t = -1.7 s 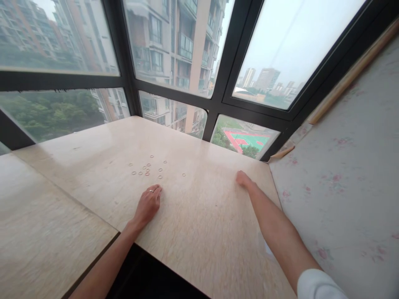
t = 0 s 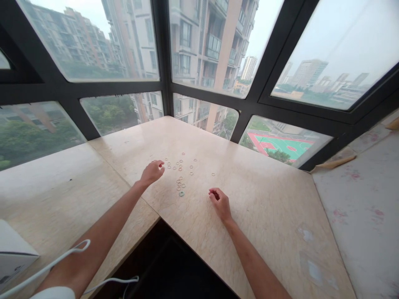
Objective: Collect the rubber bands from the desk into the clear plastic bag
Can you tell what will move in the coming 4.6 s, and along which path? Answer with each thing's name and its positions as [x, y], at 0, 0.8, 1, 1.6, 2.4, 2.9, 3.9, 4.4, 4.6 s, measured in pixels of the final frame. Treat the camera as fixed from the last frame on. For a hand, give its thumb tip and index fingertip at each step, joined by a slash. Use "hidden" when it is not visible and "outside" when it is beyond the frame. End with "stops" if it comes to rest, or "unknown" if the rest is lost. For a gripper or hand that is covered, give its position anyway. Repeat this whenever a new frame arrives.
left hand: [167, 170]/[167, 166] [173, 175]/[171, 175] [174, 191]/[175, 183] [156, 176]/[157, 176] [167, 162]/[168, 159] [194, 183]/[201, 182] [223, 204]/[225, 202] [215, 198]/[219, 196] [188, 175]/[186, 169]
right hand: [211, 193]/[209, 192] [212, 194]/[210, 192] [212, 194]/[210, 192] [213, 193]/[211, 191] [214, 192]/[212, 191] [217, 194]/[214, 193] [282, 287]/[271, 286] stops

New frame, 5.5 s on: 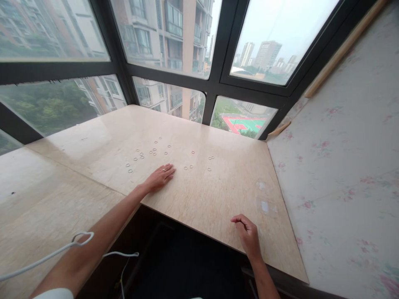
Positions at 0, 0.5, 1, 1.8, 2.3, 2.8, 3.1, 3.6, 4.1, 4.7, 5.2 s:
yellow rubber band: [209, 169] [209, 169] [209, 169] [209, 169] [209, 169] [209, 169] [209, 169] [208, 173] [255, 194] [263, 197] hidden
left hand: [172, 176]/[175, 170] [164, 168]/[169, 164] [203, 181]/[206, 179] [203, 179]/[205, 177] [204, 177]/[205, 177] [203, 174]/[205, 170] [209, 169]/[209, 170] [208, 173]/[206, 174] [254, 192]/[253, 193] [260, 194]/[261, 197] [234, 186]/[235, 188]
right hand: [238, 222]/[232, 223] [237, 222]/[231, 223] [236, 221]/[231, 222] [233, 218]/[226, 221] [270, 218]/[268, 210] [256, 217]/[256, 209] [256, 218]/[256, 210] [257, 218]/[254, 211] [258, 218]/[251, 214] stops

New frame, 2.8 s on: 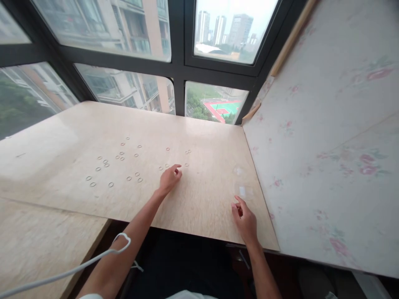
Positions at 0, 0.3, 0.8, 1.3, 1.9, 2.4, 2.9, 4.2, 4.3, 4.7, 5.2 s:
yellow rubber band: [186, 165] [187, 164] [186, 169] [232, 182] [240, 184] hidden hidden hidden hidden hidden hidden
yellow rubber band: [189, 151] [189, 151] [189, 151] [189, 151] [189, 151] [189, 151] [189, 151] [215, 161] [229, 165] [245, 180] hidden
left hand: [180, 172]/[182, 167] [186, 165]/[186, 166] [185, 170]/[184, 171] [231, 181]/[231, 182] [237, 182]/[238, 184] [212, 179]/[213, 180] [199, 184]/[201, 184] [202, 183]/[199, 189] [205, 182]/[198, 189] [206, 178]/[195, 185] [199, 173]/[194, 181]
right hand: [234, 205]/[234, 197] [234, 206]/[234, 197] [234, 206]/[232, 199] [235, 206]/[230, 203] [237, 206]/[231, 202] [236, 206]/[230, 203] [200, 167]/[198, 164] [212, 162]/[215, 163] [226, 165]/[229, 166] [245, 180]/[246, 183] [250, 186]/[263, 197]

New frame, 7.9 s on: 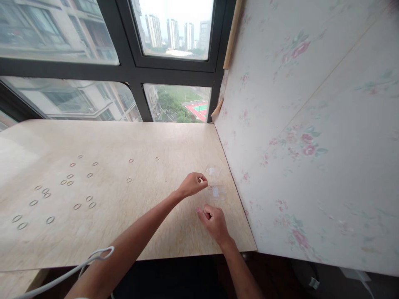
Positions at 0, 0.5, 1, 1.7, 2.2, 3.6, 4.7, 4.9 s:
yellow rubber band: [77, 206] [77, 206] [77, 206] [77, 206] [75, 211] [117, 199] [213, 191] hidden
left hand: [205, 184]/[206, 185] [167, 183]/[168, 183] [144, 203]/[145, 206] [145, 237]/[141, 238] [146, 242]/[142, 242] [141, 238]/[142, 239] [144, 230]/[150, 227] [141, 227]/[147, 224]
right hand: [199, 210]/[210, 221] [200, 209]/[210, 221] [173, 208]/[186, 216] [83, 193]/[84, 194] [77, 210]/[79, 210] [118, 201]/[121, 204] [212, 191]/[212, 191] [201, 209]/[201, 209]

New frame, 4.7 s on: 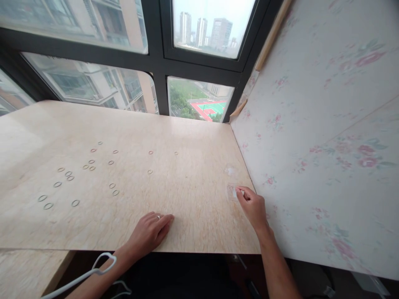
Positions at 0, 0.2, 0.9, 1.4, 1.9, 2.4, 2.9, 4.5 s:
yellow rubber band: [112, 185] [112, 185] [112, 185] [111, 186] [138, 176] [207, 178] [232, 183] hidden
left hand: [168, 222]/[173, 219] [166, 219]/[170, 217] [102, 186]/[108, 186] [108, 187]/[107, 189] [135, 178]/[133, 180] [200, 176]/[198, 181] [233, 182]/[231, 184] [180, 189]/[184, 188]
right hand: [237, 191]/[235, 191] [225, 208]/[222, 207] [223, 212]/[223, 210] [223, 212]/[223, 209] [224, 210]/[222, 210] [224, 208]/[221, 209] [225, 209]/[220, 208] [216, 211]/[215, 212]

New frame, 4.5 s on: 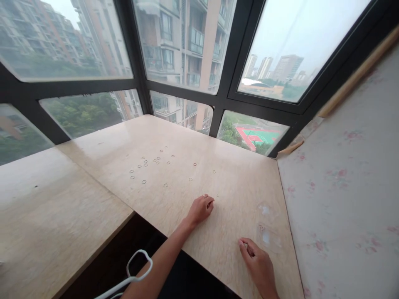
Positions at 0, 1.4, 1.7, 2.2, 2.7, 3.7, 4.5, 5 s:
yellow rubber band: [146, 165] [145, 167] [149, 168] [158, 164] [184, 174] [264, 224] [271, 227] [264, 227]
right hand: [239, 241]/[238, 243] [145, 168]/[148, 170] [150, 170]/[152, 169] [157, 164]/[158, 166] [185, 173]/[187, 176] [270, 224]/[263, 224] [274, 227]/[272, 227] [275, 228]/[272, 226]

